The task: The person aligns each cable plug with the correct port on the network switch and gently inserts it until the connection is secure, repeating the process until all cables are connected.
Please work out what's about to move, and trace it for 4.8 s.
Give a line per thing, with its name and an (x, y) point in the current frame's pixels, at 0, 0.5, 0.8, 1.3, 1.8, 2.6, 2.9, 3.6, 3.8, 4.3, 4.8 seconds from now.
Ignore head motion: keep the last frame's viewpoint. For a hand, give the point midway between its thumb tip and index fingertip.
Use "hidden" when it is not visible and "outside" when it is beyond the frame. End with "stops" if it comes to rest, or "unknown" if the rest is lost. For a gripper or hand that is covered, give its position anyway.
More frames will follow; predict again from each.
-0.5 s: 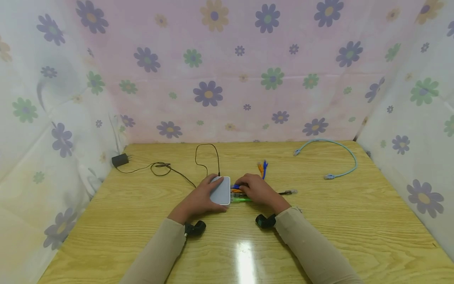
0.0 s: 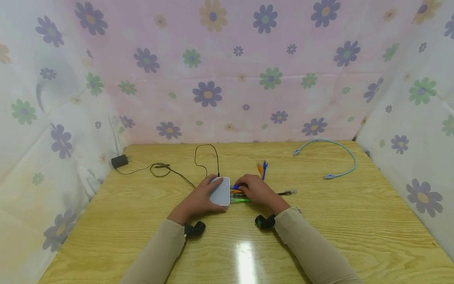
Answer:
short dark blue network cable: (264, 176) (264, 176) (265, 175) (266, 175) (265, 176) (263, 174) (261, 174) (261, 176) (261, 176) (260, 175) (249, 186)

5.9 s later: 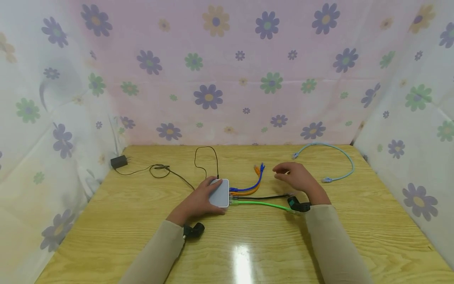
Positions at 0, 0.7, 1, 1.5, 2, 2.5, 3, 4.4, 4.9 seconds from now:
long light blue network cable: (336, 148) (336, 148) (336, 148) (336, 148) (336, 148) (337, 147) (337, 147) (326, 154) (320, 156)
right hand: (269, 173) (290, 167) (299, 166) (316, 168) (322, 172) (325, 176) (324, 178) (292, 175) (282, 175)

